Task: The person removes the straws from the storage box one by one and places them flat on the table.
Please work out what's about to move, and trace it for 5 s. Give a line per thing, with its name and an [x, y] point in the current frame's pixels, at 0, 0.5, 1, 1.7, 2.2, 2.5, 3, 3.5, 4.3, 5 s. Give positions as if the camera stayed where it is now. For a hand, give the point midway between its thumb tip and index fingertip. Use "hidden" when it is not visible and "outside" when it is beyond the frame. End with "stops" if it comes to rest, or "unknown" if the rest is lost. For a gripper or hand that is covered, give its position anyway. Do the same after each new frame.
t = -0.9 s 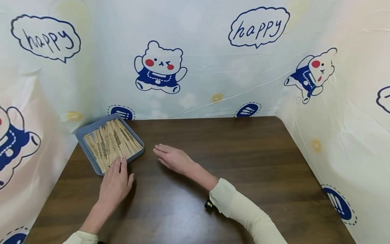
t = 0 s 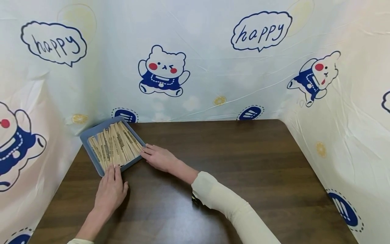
blue plastic tray: [113, 146] [113, 146] [113, 146] [114, 146] [117, 147] [120, 147] [127, 147] [135, 146] [149, 146] [159, 147]
left hand: [116, 174] [113, 176] [111, 174] [106, 173] [110, 173] [112, 173] [118, 174] [125, 172] [136, 174] [144, 174]
right hand: [137, 157] [132, 159] [132, 157] [132, 155] [135, 156] [137, 156] [143, 158] [150, 160] [163, 164] [171, 166]

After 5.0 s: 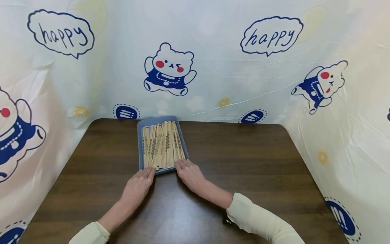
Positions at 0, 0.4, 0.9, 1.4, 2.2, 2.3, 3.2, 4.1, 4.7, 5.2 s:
blue plastic tray: [163, 146] [169, 146] [177, 146] [182, 147] [190, 147] [191, 147] [194, 147] stops
left hand: [145, 172] [151, 173] [159, 173] [164, 173] [171, 173] [172, 173] stops
right hand: [173, 166] [178, 167] [185, 169] [190, 169] [198, 170] [199, 170] [201, 172] [196, 145] stops

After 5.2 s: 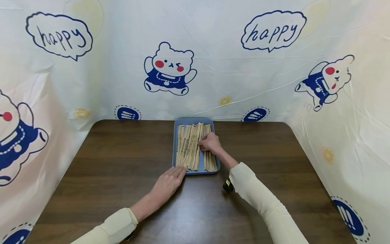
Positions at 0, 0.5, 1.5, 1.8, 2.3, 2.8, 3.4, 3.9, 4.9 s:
paper-wrapped straw: hidden hidden hidden hidden [196, 144] [197, 141] [203, 140] [213, 138] [235, 146]
right hand: [196, 143] [192, 144] [192, 144] [192, 145] [192, 144] [190, 140] [196, 137] [207, 134] [230, 143]

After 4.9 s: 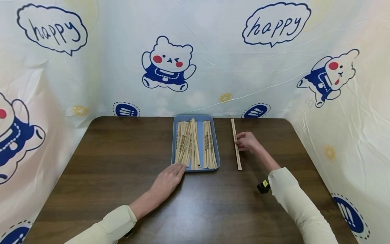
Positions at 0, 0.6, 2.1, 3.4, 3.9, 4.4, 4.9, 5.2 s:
paper-wrapped straw: hidden hidden hidden hidden [204, 145] [204, 145] [210, 142] [221, 141]
right hand: [231, 140] [232, 143] [208, 134] [202, 140] [202, 139] [201, 140] [207, 137] [214, 134]

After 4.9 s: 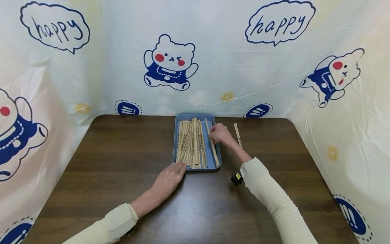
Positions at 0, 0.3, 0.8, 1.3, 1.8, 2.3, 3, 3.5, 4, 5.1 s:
paper-wrapped straw: [212, 142] [222, 140] [239, 142] [246, 146] stops
right hand: [209, 137] [215, 133] [233, 136] [240, 140] [239, 141] [239, 139] [213, 133] [200, 135] [198, 137] [200, 139]

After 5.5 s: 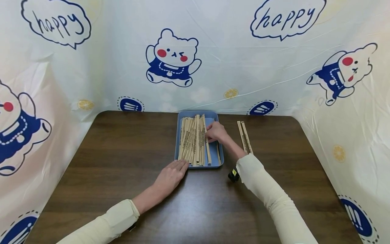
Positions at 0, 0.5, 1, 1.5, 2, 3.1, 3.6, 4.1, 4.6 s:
paper-wrapped straw: [207, 139] [222, 135] [244, 138] [250, 142] stops
right hand: [201, 134] [216, 128] [237, 131] [244, 135] [245, 139] [225, 129] [207, 131] [199, 131] [194, 131]

